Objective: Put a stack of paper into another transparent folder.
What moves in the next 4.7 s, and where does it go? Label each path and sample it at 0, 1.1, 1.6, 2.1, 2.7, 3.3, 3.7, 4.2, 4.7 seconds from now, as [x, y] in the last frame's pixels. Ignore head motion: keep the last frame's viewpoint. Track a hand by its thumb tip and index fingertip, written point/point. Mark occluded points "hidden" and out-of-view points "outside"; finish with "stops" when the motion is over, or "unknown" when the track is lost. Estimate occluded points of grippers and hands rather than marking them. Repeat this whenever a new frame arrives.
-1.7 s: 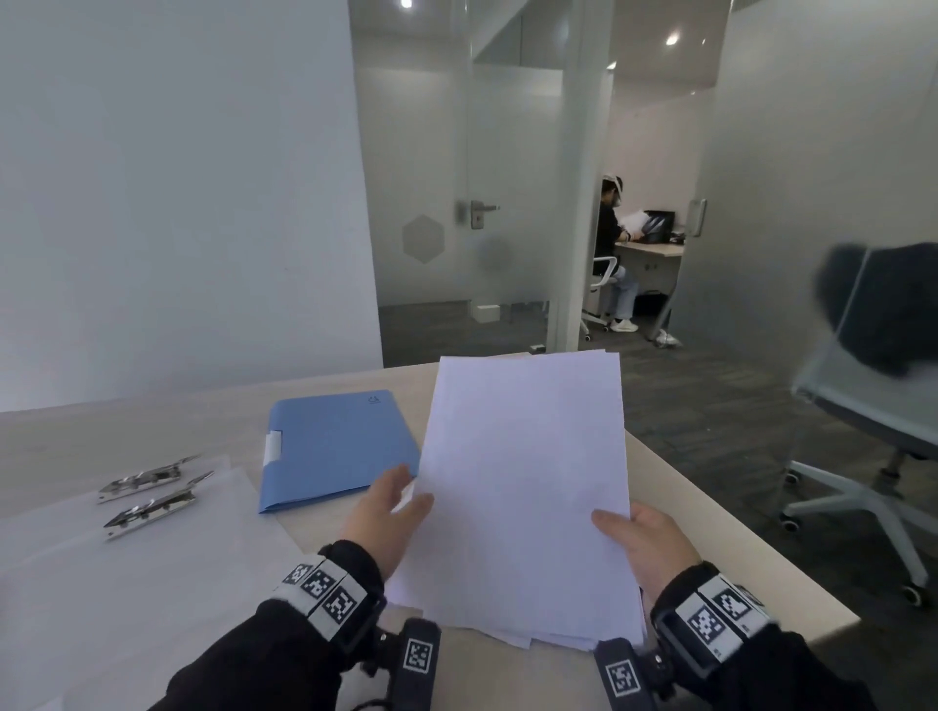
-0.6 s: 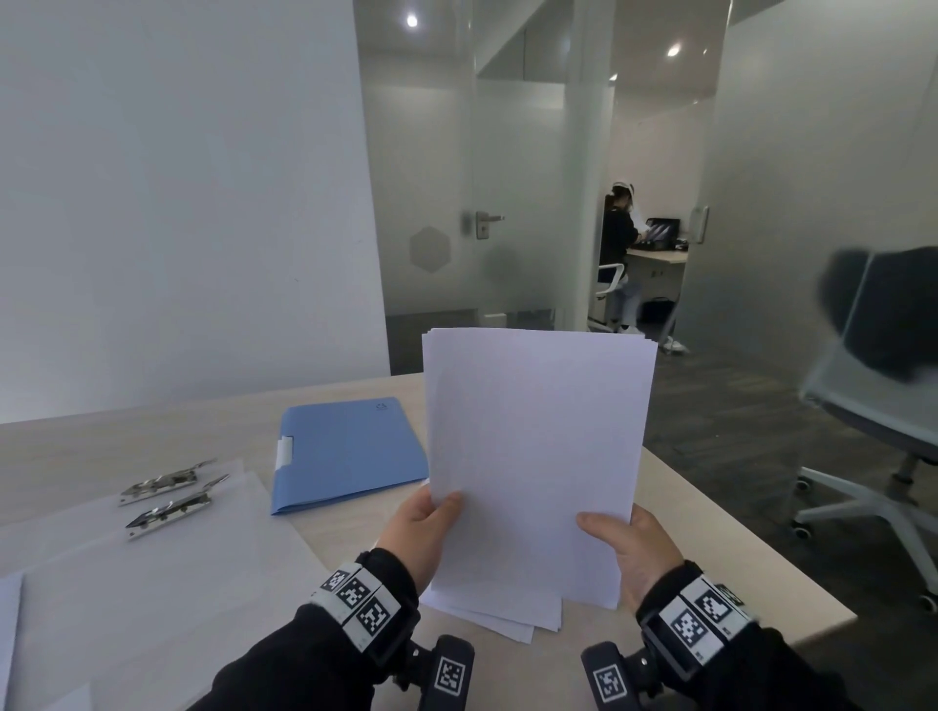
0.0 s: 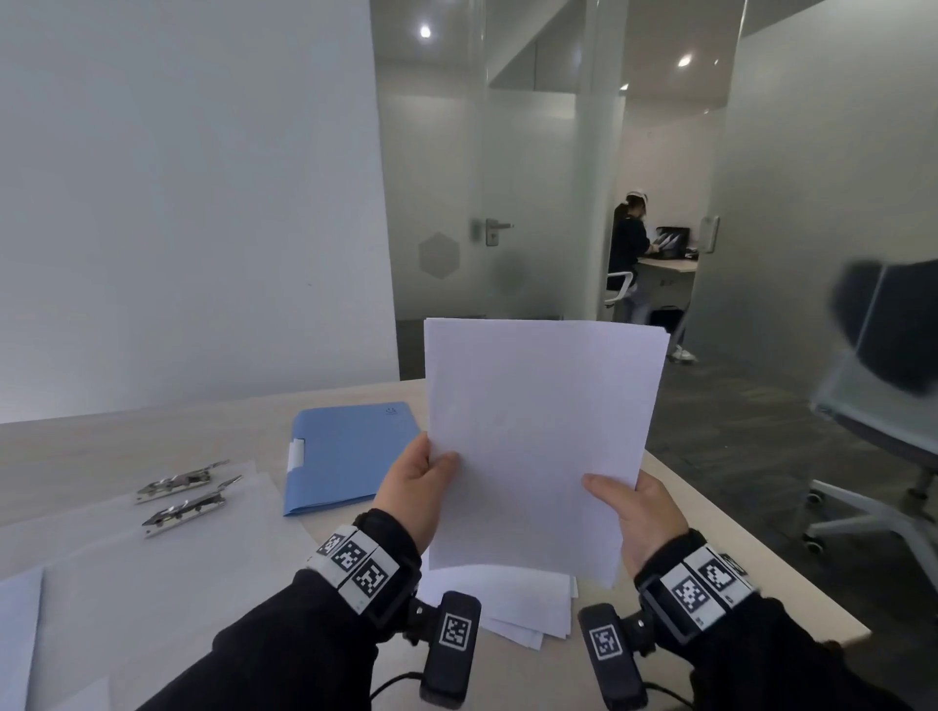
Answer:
stack of white paper: [536, 447] [432, 512] [309, 551] [198, 675] [214, 651] [197, 660] [170, 674] [176, 678] [181, 679]
left hand: [452, 456]/[469, 441] [312, 493]/[328, 507] [154, 592]/[183, 599] [74, 706]/[65, 700] [84, 693]/[83, 691] [62, 695]/[62, 683] [66, 645]/[51, 656] [74, 621]/[67, 614] [76, 592]/[77, 599]
right hand: [583, 481]/[574, 471] [490, 509]/[470, 505] [362, 543]/[349, 543] [281, 567]/[270, 584] [288, 541]/[282, 557] [296, 549]/[293, 561] [286, 543]/[286, 551] [273, 534]/[275, 541] [257, 516]/[264, 520]

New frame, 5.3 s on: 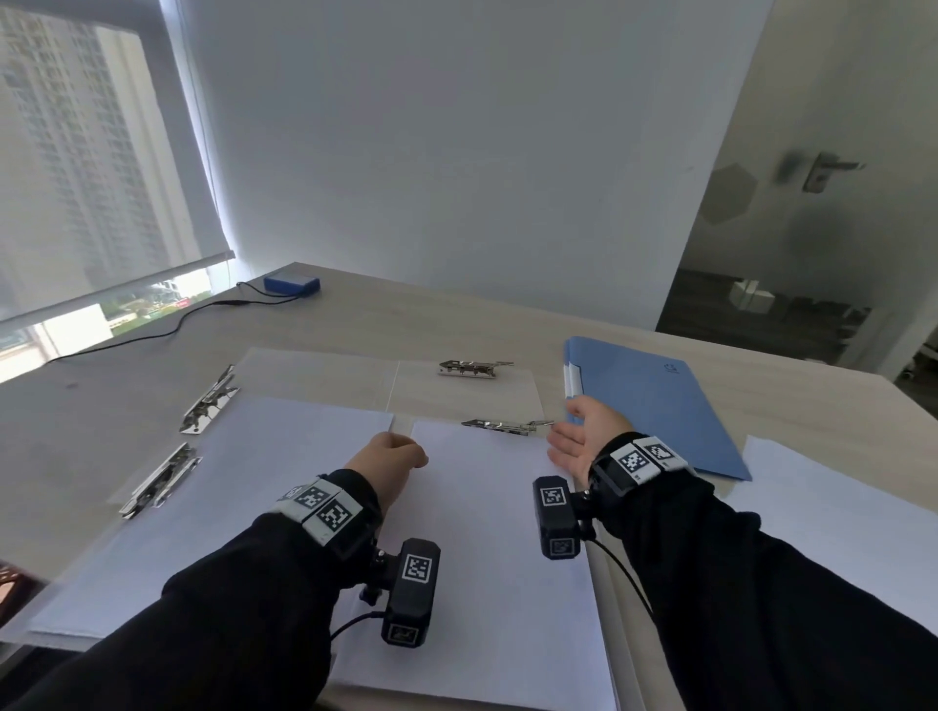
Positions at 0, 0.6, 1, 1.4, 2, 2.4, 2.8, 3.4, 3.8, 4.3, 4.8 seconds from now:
stack of white paper: [484, 550] [484, 550] [484, 550] [484, 550] [484, 550] [484, 550] [480, 535] [635, 402] [697, 437] [691, 451] [692, 437]
transparent folder with metal clips: [366, 528] [366, 528] [366, 528] [366, 528] [366, 528] [366, 528] [360, 516] [531, 393] [590, 400] [696, 443] [696, 431]
left hand: [423, 455]/[417, 450] [427, 452]/[416, 440] [427, 449]/[416, 437] [428, 449]/[417, 437] [430, 455]/[417, 444] [433, 461]/[417, 448] [418, 453]/[410, 449] [519, 435]/[540, 458] [532, 437]/[532, 450] [634, 474]/[581, 401] [600, 440]/[604, 442]
right hand: [564, 405]/[562, 409] [492, 419]/[482, 393] [488, 433]/[462, 407] [484, 439]/[455, 404] [617, 479]/[600, 475] [632, 515]/[618, 512] [574, 593]/[555, 576] [730, 491]/[710, 449] [815, 539]/[796, 494] [780, 518]/[772, 496] [831, 517]/[800, 497]

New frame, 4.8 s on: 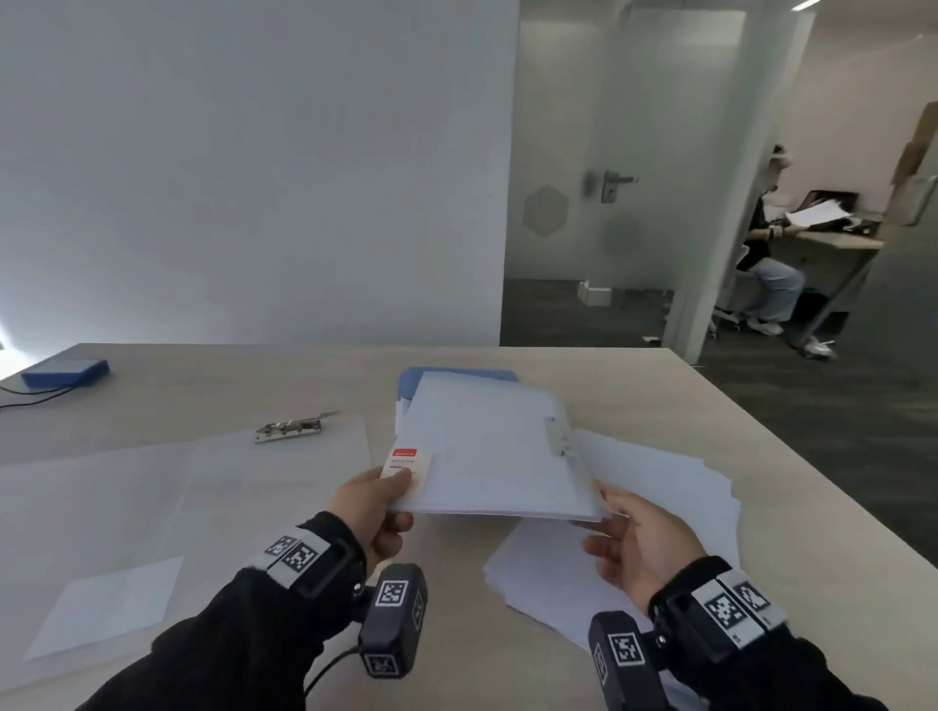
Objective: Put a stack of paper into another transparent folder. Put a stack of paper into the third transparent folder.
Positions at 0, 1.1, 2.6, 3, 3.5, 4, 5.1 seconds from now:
stack of white paper: [491, 452] [484, 426] [484, 426] [484, 426] [484, 426] [484, 426] hidden
stack of white paper: [645, 506] [645, 506] [663, 572] [672, 573] [741, 496] [751, 504] [514, 481]
transparent folder with metal clips: [487, 447] [484, 426] stops
left hand: [407, 478]/[414, 478] [574, 542]/[551, 513] [601, 591]/[576, 534] [604, 586]/[581, 540] [592, 507]/[565, 457] [609, 477]/[635, 486] [293, 513]/[298, 523]
right hand: [600, 496]/[579, 484] [797, 586]/[780, 584] [748, 599]/[753, 614] [750, 608]/[743, 610] [831, 563]/[808, 546] [806, 564]/[794, 548] [586, 539]/[573, 531]

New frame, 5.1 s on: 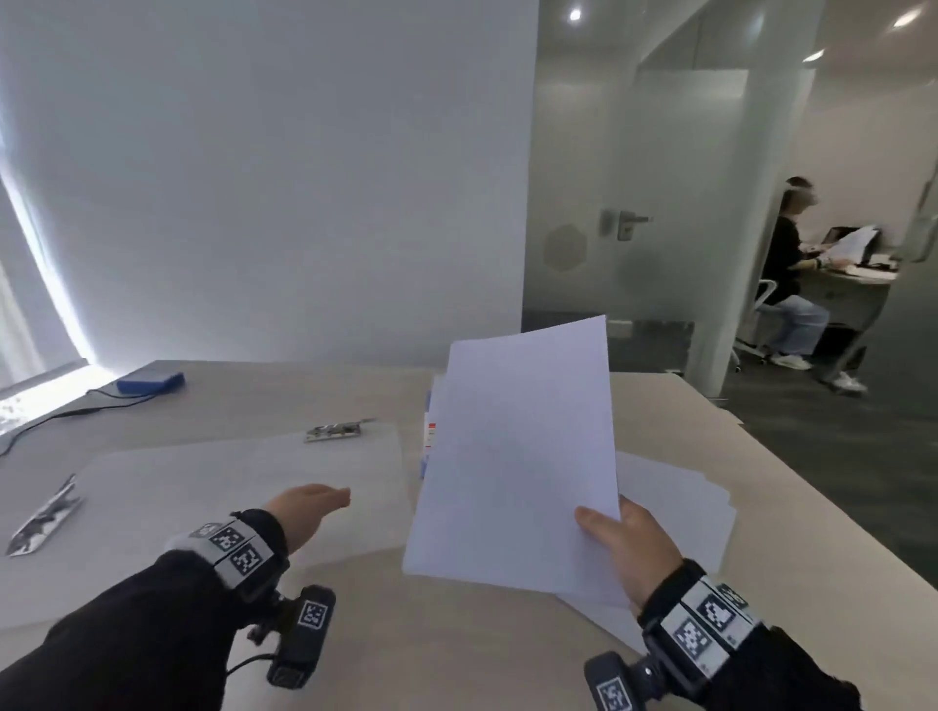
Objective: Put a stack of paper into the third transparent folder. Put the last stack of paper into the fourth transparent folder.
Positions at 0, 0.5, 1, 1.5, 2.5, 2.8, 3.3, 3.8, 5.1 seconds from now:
stack of white paper: [520, 462] [368, 466] [199, 549] [112, 600] [115, 619] [119, 618] [112, 622] [112, 622] [178, 571]
left hand: [345, 484]/[346, 496] [214, 594]/[228, 583] outside outside outside outside outside outside [486, 526]/[496, 521]
right hand: [578, 510]/[567, 504] [423, 499]/[414, 499] [276, 547]/[267, 546] [192, 588]/[195, 580] [249, 585]/[233, 562] [248, 583]/[239, 553] [246, 582]/[235, 557] [243, 584]/[235, 557] [614, 550]/[598, 523]

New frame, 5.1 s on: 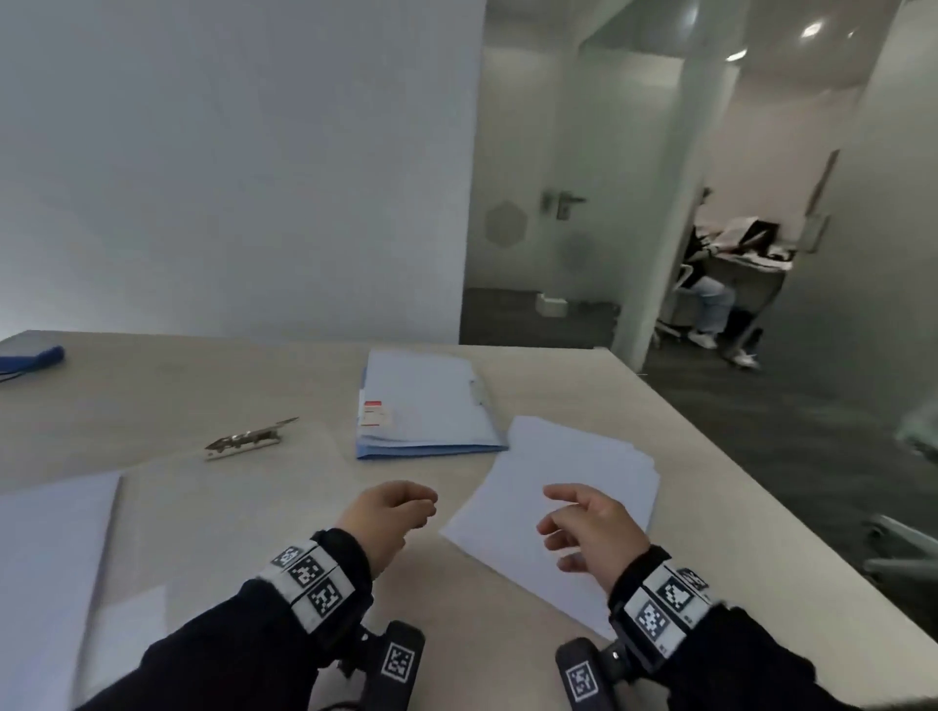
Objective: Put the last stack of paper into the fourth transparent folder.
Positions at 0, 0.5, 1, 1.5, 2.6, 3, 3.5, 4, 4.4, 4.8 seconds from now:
stack of white paper: [554, 506] [554, 506] [553, 521] [547, 517] [570, 452] [559, 461] [493, 479] [333, 540] [285, 582] [285, 582]
left hand: [426, 506]/[438, 501] [521, 492]/[505, 479] [548, 486]/[524, 487] [535, 466]/[534, 462] [517, 473]/[529, 448] [499, 487]/[509, 457] [264, 479]/[269, 480] [224, 532]/[237, 537] [161, 585]/[155, 579] [179, 529]/[172, 542]
right hand: [555, 523]/[539, 497] [691, 538]/[685, 518] [699, 529]/[696, 526] [700, 539]/[689, 536] [667, 476]/[654, 457] [646, 479]/[632, 449] [549, 480]/[539, 460] [387, 527]/[370, 511] [356, 510]/[343, 526] [368, 487]/[367, 491]

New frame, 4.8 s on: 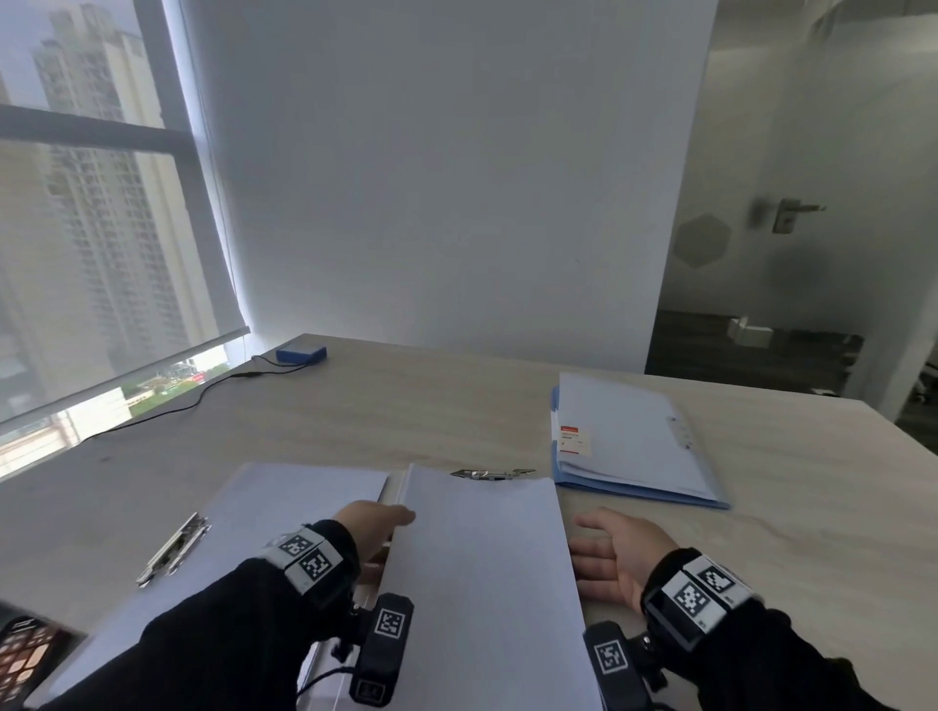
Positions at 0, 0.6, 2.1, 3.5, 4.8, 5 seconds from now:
stack of white paper: [242, 550] [242, 550] [242, 550] [242, 550] [464, 437] [503, 381]
stack of white paper: [481, 586] [477, 587] [477, 587] [477, 587] [692, 471] [689, 492]
transparent folder with metal clips: [366, 564] [366, 564] [366, 564] [369, 581] [597, 492] [648, 512]
left hand: [415, 518]/[407, 527] [392, 511]/[397, 502] [400, 504]/[400, 497] [399, 504]/[399, 503] [506, 498]/[512, 510] [550, 506]/[562, 503]
right hand: [580, 519]/[574, 522] [562, 492]/[559, 495] [487, 504]/[460, 462] [581, 567]/[568, 579] [821, 583]/[790, 538] [834, 598]/[804, 557]

